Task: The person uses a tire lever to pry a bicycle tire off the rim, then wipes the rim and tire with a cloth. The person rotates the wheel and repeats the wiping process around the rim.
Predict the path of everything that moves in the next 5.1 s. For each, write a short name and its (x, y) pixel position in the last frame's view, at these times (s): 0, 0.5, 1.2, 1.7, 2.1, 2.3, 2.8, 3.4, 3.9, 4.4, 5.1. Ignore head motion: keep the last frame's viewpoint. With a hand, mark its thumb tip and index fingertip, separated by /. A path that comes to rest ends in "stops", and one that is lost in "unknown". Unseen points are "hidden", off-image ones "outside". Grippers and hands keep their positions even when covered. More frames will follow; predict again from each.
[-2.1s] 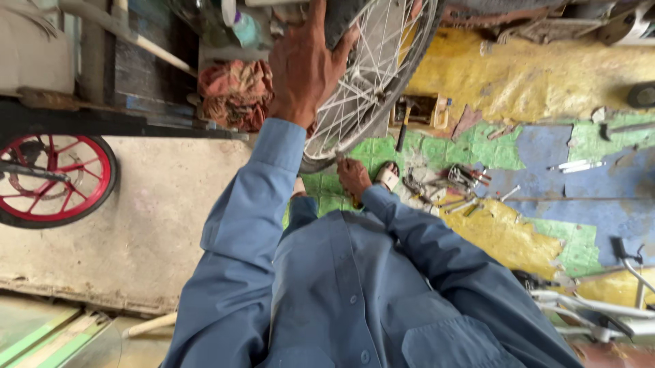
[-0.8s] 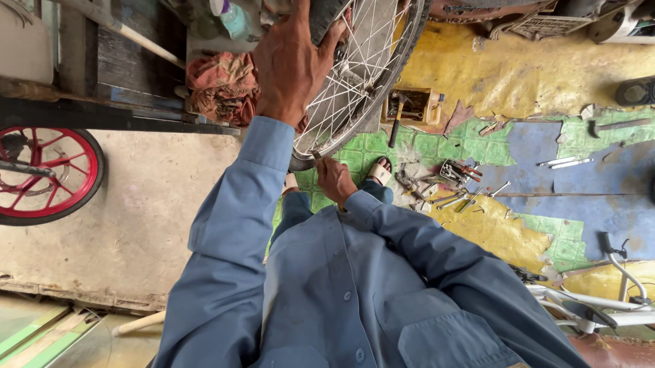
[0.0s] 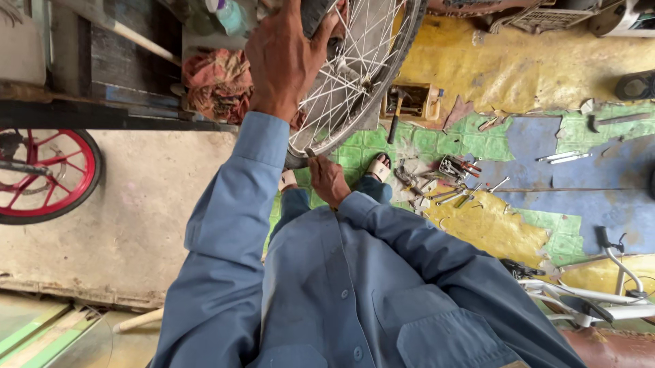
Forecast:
spoked bicycle wheel with black tire: (346, 61) (342, 57) (338, 54) (340, 56) (338, 56) (338, 57) (335, 57) (343, 58) (355, 68) (357, 65) (364, 62)
small yellow-handled tool: (312, 156) (316, 157) (323, 154) (332, 150) (334, 153) (338, 145) (346, 139) (345, 138) (342, 145) stops
left hand: (334, 14)/outside outside outside outside outside outside outside/(280, 3) outside (345, 25)/outside (351, 27)/outside (361, 41)/(327, 1)
right hand: (309, 159)/(309, 160) (309, 162)/(307, 149) (319, 153)/(322, 153) (327, 151)/(328, 152) (332, 143)/(334, 136) (332, 139)/(332, 140) (339, 132)/(341, 136) (340, 135)/(342, 139) (336, 145)/(340, 146) (339, 145)/(344, 143) (341, 149)/(346, 145)

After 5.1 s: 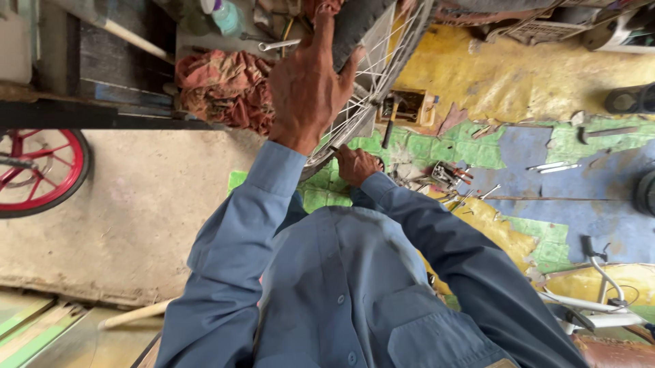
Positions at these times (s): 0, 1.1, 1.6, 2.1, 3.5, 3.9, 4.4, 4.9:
small yellow-handled tool: (336, 150) (338, 153) (340, 150) (332, 161) (328, 157) (328, 156) (331, 157) (321, 165)
left hand: (357, 50)/(324, 9) (362, 49)/(330, 8) (365, 50)/(337, 6) (371, 48)/outside (362, 48)/(331, 5) (363, 50)/(332, 9) (361, 51)/(328, 11) (350, 52)/(318, 21)
right hand: (335, 154)/(340, 150) (334, 151)/(339, 153) (335, 148)/(340, 151) (329, 161)/(336, 166) (323, 156)/(328, 162) (325, 153)/(330, 161) (324, 159)/(328, 163) (319, 167)/(321, 172)

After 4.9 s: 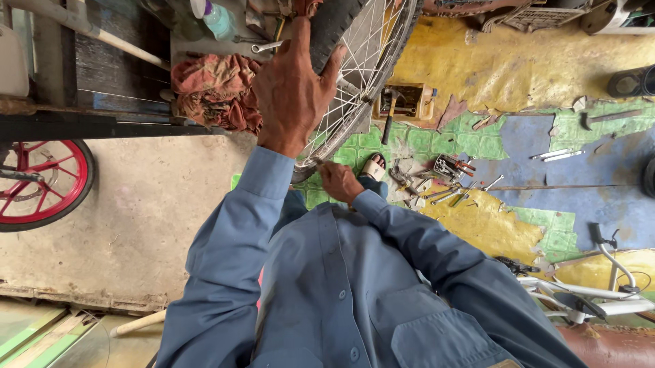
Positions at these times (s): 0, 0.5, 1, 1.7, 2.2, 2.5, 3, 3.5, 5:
spoked bicycle wheel with black tire: (346, 72) (351, 72) (351, 73) (351, 75) (345, 83) (377, 23) (364, 36) (376, 20) (374, 21)
small yellow-handled tool: (320, 164) (319, 166) (320, 166) (324, 161) (372, 146) (375, 145) (374, 145) (346, 113) (323, 128)
left hand: (341, 49)/(307, 20) (347, 50)/(311, 11) (347, 49)/(312, 10) (345, 52)/(311, 16) (354, 45)/outside (361, 40)/(338, 2) (336, 71)/(314, 47) (365, 10)/outside (363, 16)/outside
right hand: (318, 166)/(321, 171) (321, 168)/(323, 172) (320, 168)/(325, 174) (322, 164)/(327, 168) (359, 145)/(364, 144) (369, 133)/(374, 136) (370, 141)/(376, 147) (341, 112)/(344, 112) (323, 128)/(328, 133)

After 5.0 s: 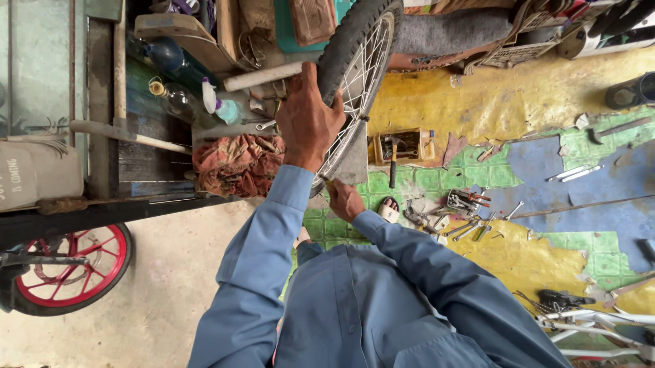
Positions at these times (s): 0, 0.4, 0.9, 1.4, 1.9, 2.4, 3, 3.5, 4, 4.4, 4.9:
spoked bicycle wheel with black tire: (348, 94) (346, 95) (339, 92) (329, 92) (329, 96) (335, 95) (334, 96) (339, 100) stops
small yellow-handled tool: (327, 183) (331, 181) (330, 184) (323, 183) (330, 178) (337, 184) (341, 185) (327, 191) stops
left hand: (339, 92)/(313, 66) (334, 91)/(308, 65) (330, 86)/(300, 55) (312, 70)/(283, 41) (311, 78)/(282, 53) (323, 82)/(288, 43) (321, 86)/(293, 61) (326, 98)/(297, 74) stops

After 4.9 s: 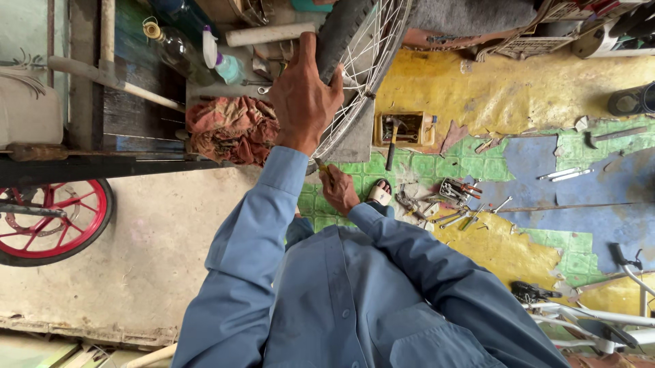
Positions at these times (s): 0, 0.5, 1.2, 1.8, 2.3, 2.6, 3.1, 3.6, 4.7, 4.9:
spoked bicycle wheel with black tire: (353, 72) (353, 72) (351, 72) (350, 75) (358, 72) (357, 70) (340, 97) (333, 122) (352, 63) (354, 63)
small yellow-handled tool: (322, 167) (329, 160) (333, 161) (338, 148) (339, 146) (336, 148) (405, 171) hidden (360, 132) (354, 124)
left hand: (340, 66)/(313, 36) (340, 65)/(315, 39) (336, 68)/(311, 41) (331, 74)/(301, 42) (337, 86)/(308, 53) (338, 85)/(308, 51) (316, 138)/(288, 115) (331, 118)/(301, 68) (341, 55)/(308, 30) (340, 57)/(307, 40)
right hand: (323, 170)/(328, 174) (327, 160)/(332, 164) (331, 155)/(334, 158) (334, 146)/(336, 146) (338, 146)/(336, 143) (338, 147)/(333, 143) (397, 181)/(397, 176) (446, 170)/(447, 176) (356, 130)/(360, 131) (353, 121)/(354, 119)

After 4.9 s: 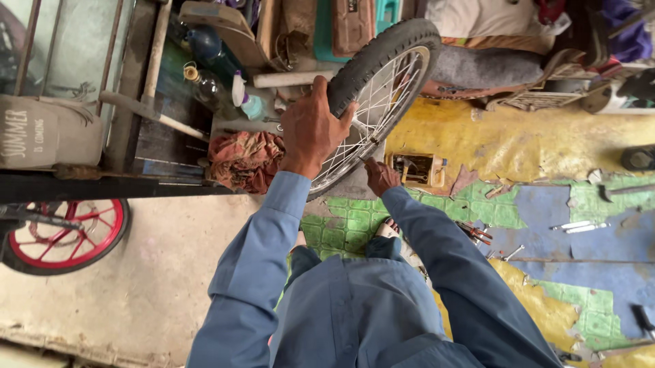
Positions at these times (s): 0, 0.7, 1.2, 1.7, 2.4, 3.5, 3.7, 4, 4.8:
spoked bicycle wheel with black tire: (366, 110) (363, 105) (363, 108) (369, 110) (344, 109) (353, 108) (356, 114) (363, 113) (371, 115)
small yellow-handled tool: (365, 163) (362, 166) (349, 180) (331, 189) (334, 185) (336, 189) (336, 193) (341, 190) (345, 191)
left hand: (354, 104)/(325, 88) (347, 100)/(318, 89) (353, 102)/(325, 90) (354, 97)/(329, 81) (328, 73)/(300, 50) (340, 87)/(314, 69) (345, 97)/(318, 82) (352, 104)/(324, 89) (360, 114)/(330, 90)
right hand: (364, 160)/(365, 157) (358, 165)/(359, 162) (344, 180)/(345, 180) (330, 187)/(335, 190) (327, 182)/(329, 184) (336, 187)/(337, 187) (337, 190)/(338, 192) (340, 190)/(339, 190) (342, 191)/(342, 188)

